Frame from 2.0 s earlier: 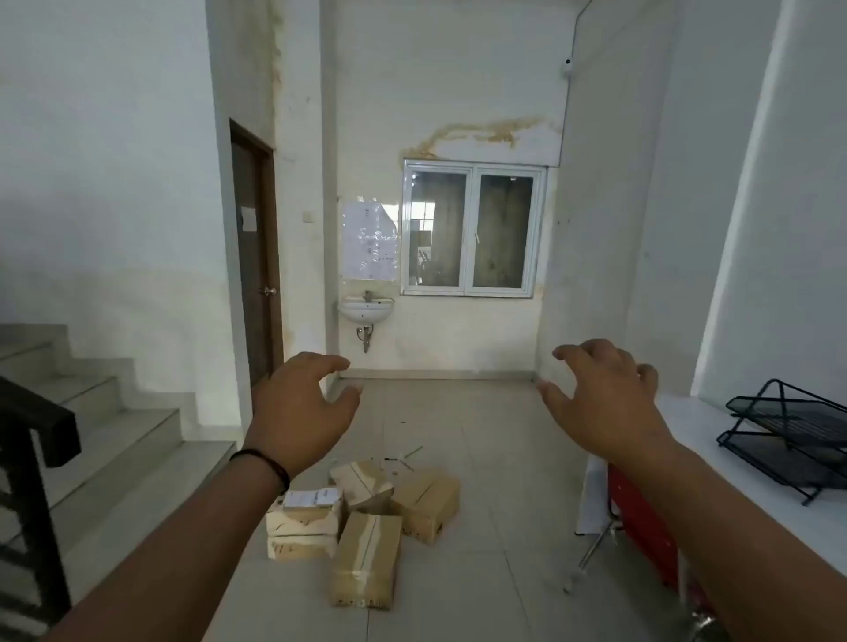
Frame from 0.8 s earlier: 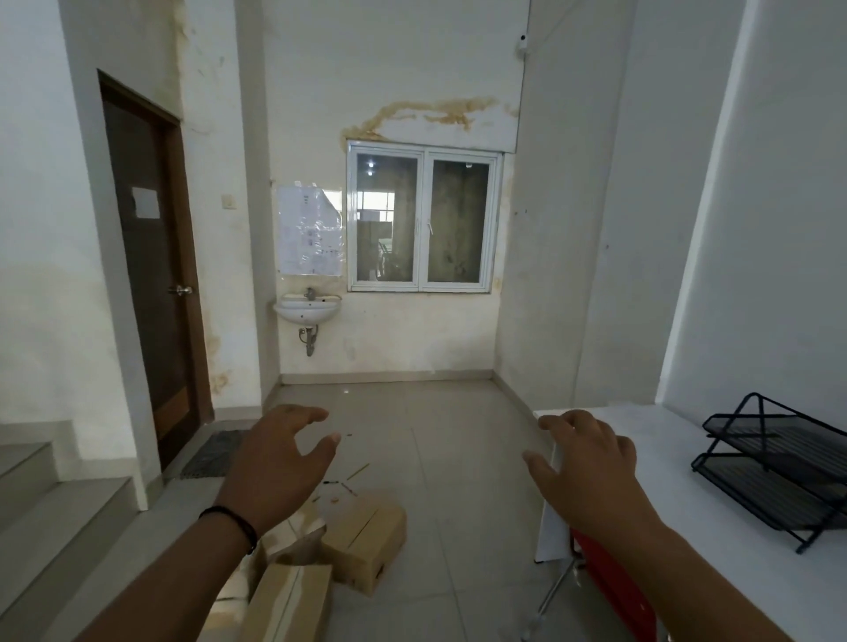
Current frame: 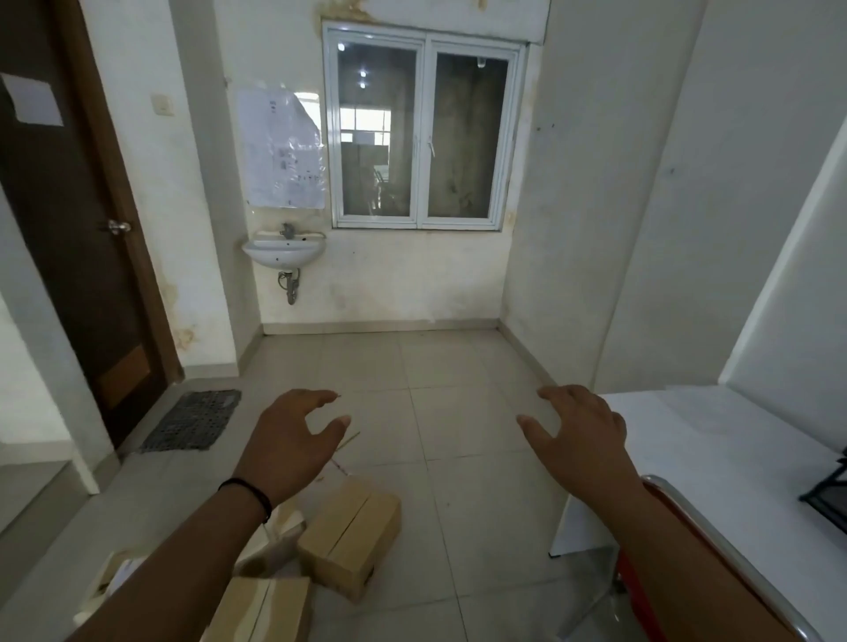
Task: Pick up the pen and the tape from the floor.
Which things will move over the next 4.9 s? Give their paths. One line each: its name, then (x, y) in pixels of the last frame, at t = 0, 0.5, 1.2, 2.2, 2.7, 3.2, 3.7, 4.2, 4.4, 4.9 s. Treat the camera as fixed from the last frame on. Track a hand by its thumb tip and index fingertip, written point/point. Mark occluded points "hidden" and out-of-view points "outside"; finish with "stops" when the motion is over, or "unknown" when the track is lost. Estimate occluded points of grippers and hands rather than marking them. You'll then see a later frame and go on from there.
left hand: (346, 414)/(338, 389) (415, 357)/(407, 345) (431, 313)/(425, 309) (401, 293)/(394, 291) (357, 303)/(349, 305) (322, 317)/(315, 321) (324, 335)/(318, 341) (314, 358)/(309, 364) (307, 366)/(303, 373) (312, 387)/(312, 394)
right hand: (522, 411)/(538, 385) (518, 359)/(529, 344) (497, 315)/(502, 308) (453, 282)/(452, 280) (398, 285)/(395, 284) (352, 294)/(349, 295) (331, 309)/(327, 312) (306, 331)/(302, 334) (291, 341)/(288, 344) (268, 374)/(264, 380)

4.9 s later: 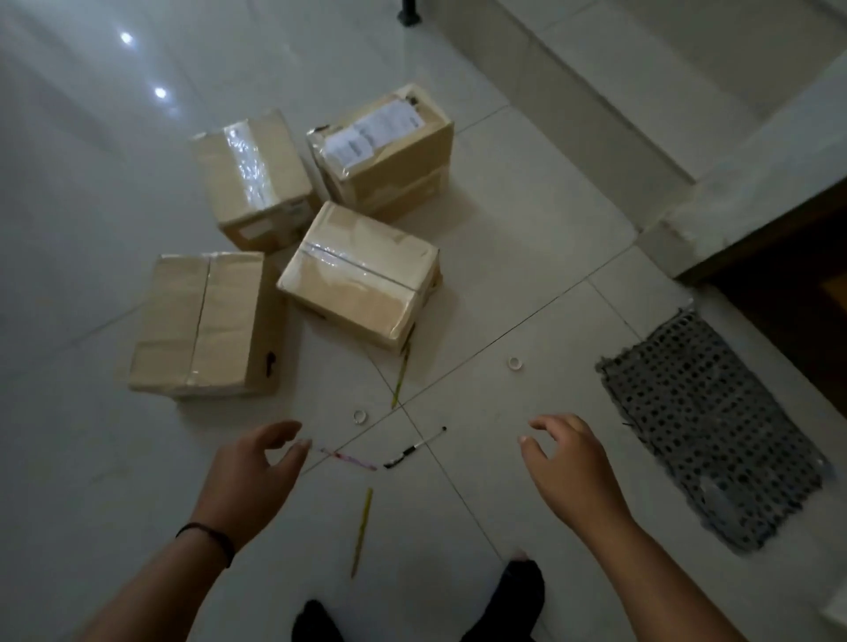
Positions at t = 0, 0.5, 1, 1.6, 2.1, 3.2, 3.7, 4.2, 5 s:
pink pen: (348, 458) (348, 458) (348, 458) (348, 458) (340, 456) (321, 424) (302, 430) (288, 429) (288, 436)
black and clear pen: (414, 447) (414, 447) (414, 447) (414, 447) (414, 447) (414, 447) (414, 447) (414, 447) (386, 420)
left hand: (308, 440)/(301, 420) (289, 462)/(281, 447) (285, 427)/(276, 414) (295, 438)/(286, 425) (301, 432)/(293, 421) (304, 422)/(309, 423) (303, 419)/(309, 419) (294, 425)/(301, 422) (301, 420)/(306, 422)
right hand: (526, 430)/(529, 416) (407, 403)/(411, 387) (327, 416)/(330, 404) (349, 462)/(354, 456) (352, 461)/(355, 451) (326, 439)/(324, 443) (313, 449)/(315, 456) (392, 433)/(392, 425) (387, 420)/(393, 420)

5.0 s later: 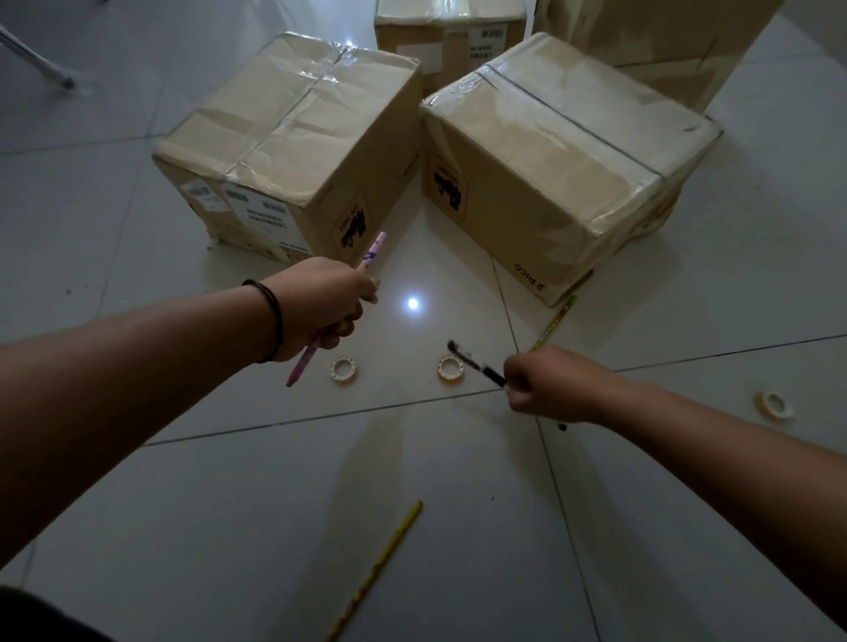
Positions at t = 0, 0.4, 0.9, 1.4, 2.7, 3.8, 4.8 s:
pink pen: (336, 310) (339, 306) (389, 310) (309, 317) (315, 304) (361, 301) (367, 305)
black and clear pen: (507, 385) (462, 316) (398, 311) (311, 325) (302, 311) (376, 306) (383, 306)
yellow pencil: (376, 569) (376, 569) (376, 569) (376, 569) (383, 421) (366, 306) (373, 311)
left hand: (374, 288)/(379, 300) (366, 286)/(369, 278) (409, 273)/(432, 284) (351, 297)/(355, 297) (365, 266)/(359, 281) (392, 270)/(392, 276) (392, 292)/(397, 289)
right hand: (509, 387)/(519, 392) (455, 332)/(453, 332) (394, 317)/(390, 329) (398, 451)/(393, 437) (405, 431)/(413, 436) (469, 329)/(480, 352) (536, 360)/(545, 362)

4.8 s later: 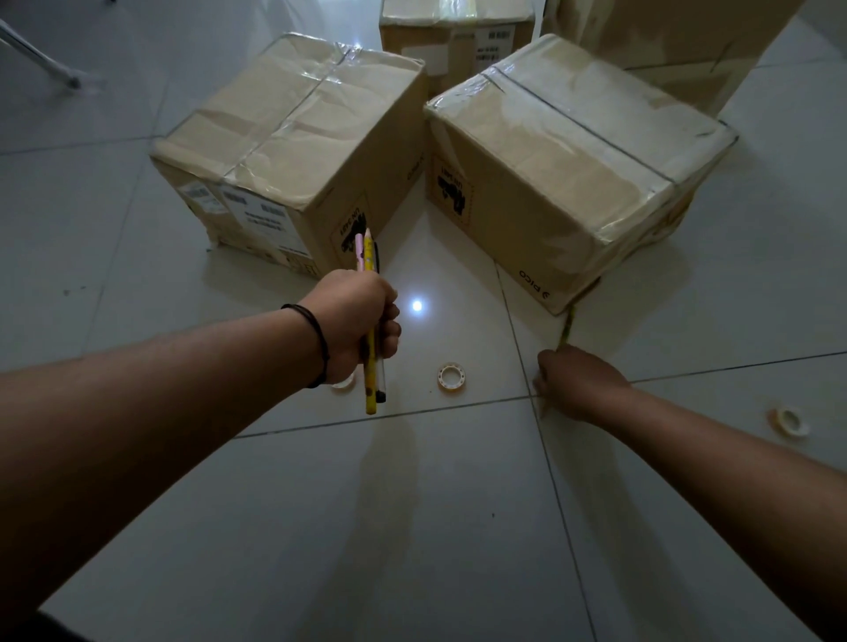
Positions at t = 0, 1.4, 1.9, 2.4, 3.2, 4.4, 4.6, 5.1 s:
pink pen: (363, 315) (396, 306) (397, 321) (413, 320) (499, 356) (473, 335) (439, 325) (319, 315)
black and clear pen: (377, 320) (416, 314) (415, 323) (425, 328) (510, 359) (483, 338) (448, 326) (329, 315)
yellow pencil: (369, 322) (414, 332) (411, 338) (433, 337) (556, 376) (522, 353) (477, 341) (306, 322)
green patterned pencil: (556, 360) (431, 310) (422, 335) (422, 332) (506, 364) (479, 343) (445, 331) (323, 319)
left hand: (391, 300)/(396, 298) (426, 233)/(430, 282) (439, 297)/(438, 304) (474, 291)/(458, 298) (549, 344)/(543, 346) (517, 317)/(515, 316) (486, 303)/(484, 306) (369, 303)/(369, 298)
right hand: (540, 371)/(549, 372) (421, 326)/(417, 292) (409, 345)/(421, 341) (477, 344)/(491, 360) (730, 394)/(731, 367) (675, 380)/(688, 372) (629, 356)/(643, 362) (476, 370)/(483, 364)

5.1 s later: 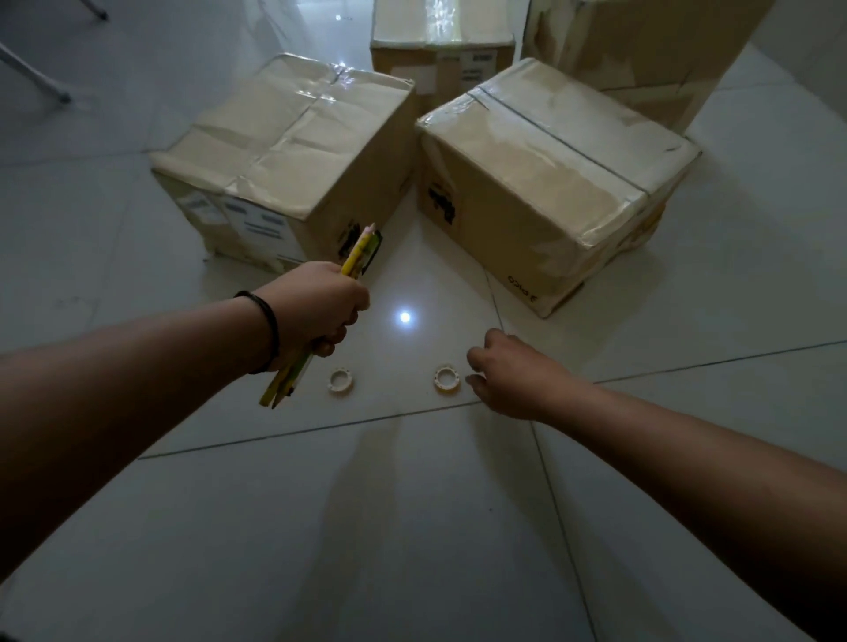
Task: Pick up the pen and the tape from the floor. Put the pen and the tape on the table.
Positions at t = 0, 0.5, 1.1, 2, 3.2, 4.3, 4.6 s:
pink pen: (322, 316) (269, 327) (212, 328) (210, 323) (261, 301) hidden hidden
black and clear pen: (331, 316) (277, 329) (221, 328) (222, 324) (277, 305) hidden hidden
yellow pencil: (318, 316) (265, 330) (208, 330) (214, 329) (268, 313) hidden hidden
green patterned pencil: (326, 320) (273, 333) (217, 333) (220, 329) (273, 311) hidden hidden
small tape roll: (446, 379) hidden hidden hidden (404, 328) hidden hidden
small tape roll: (340, 381) (340, 381) (340, 381) hidden (404, 328) hidden hidden
left hand: (369, 304)/(368, 300) (311, 320)/(315, 319) (261, 314)/(259, 312) (247, 298)/(259, 293) (302, 280)/(305, 288) unknown
right hand: (470, 370)/(476, 364) (434, 388)/(431, 373) (402, 359)/(405, 350) (339, 374)/(324, 359) (383, 334)/(388, 332) unknown

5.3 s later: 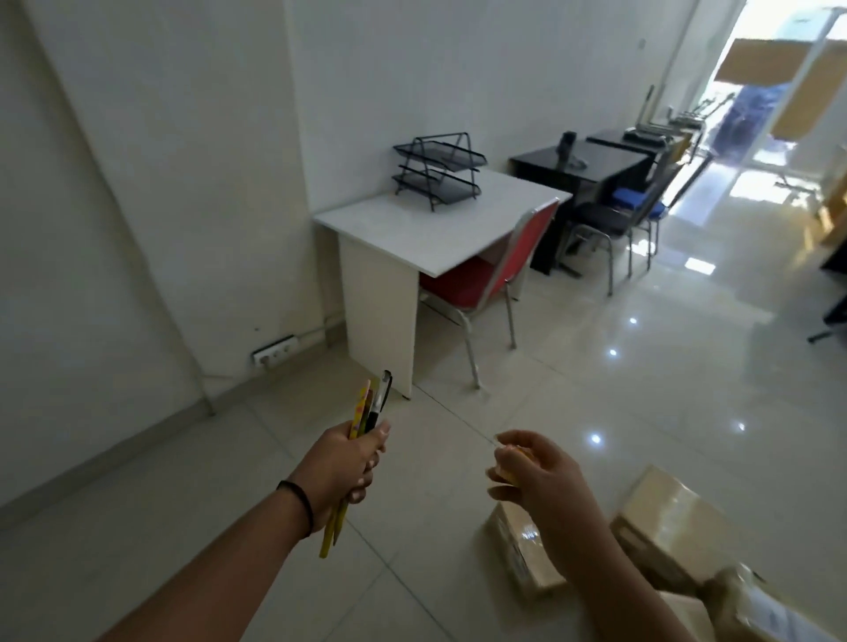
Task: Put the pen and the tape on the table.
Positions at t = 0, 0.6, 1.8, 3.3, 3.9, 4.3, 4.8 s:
pink pen: (348, 462) (239, 321) (371, 178) (376, 206) (378, 221) stops
black and clear pen: (363, 449) (249, 313) (378, 175) (377, 207) (380, 220) stops
yellow pencil: (345, 469) (237, 329) (373, 183) (372, 207) (376, 220) stops
green patterned pencil: (353, 465) (245, 323) (375, 181) (376, 207) (379, 222) stops
small tape roll: (510, 466) (379, 303) (456, 168) (424, 182) (413, 189) stops
small tape roll: (510, 466) (379, 303) (456, 168) (424, 182) (413, 189) stops
small tape roll: (507, 466) (377, 302) (455, 167) (423, 182) (412, 188) stops
left hand: (390, 420)/(382, 446) (277, 300)/(275, 303) (381, 175)/(380, 170) (380, 204)/(378, 207) (378, 217)/(381, 221) (379, 215)/(383, 217) (378, 217)/(377, 214)
right hand: (500, 457)/(493, 446) (359, 303)/(363, 298) (445, 169)/(445, 165) (419, 183)/(416, 184) (408, 189)/(405, 190) (405, 192)/(403, 193) (401, 193)/(399, 192)

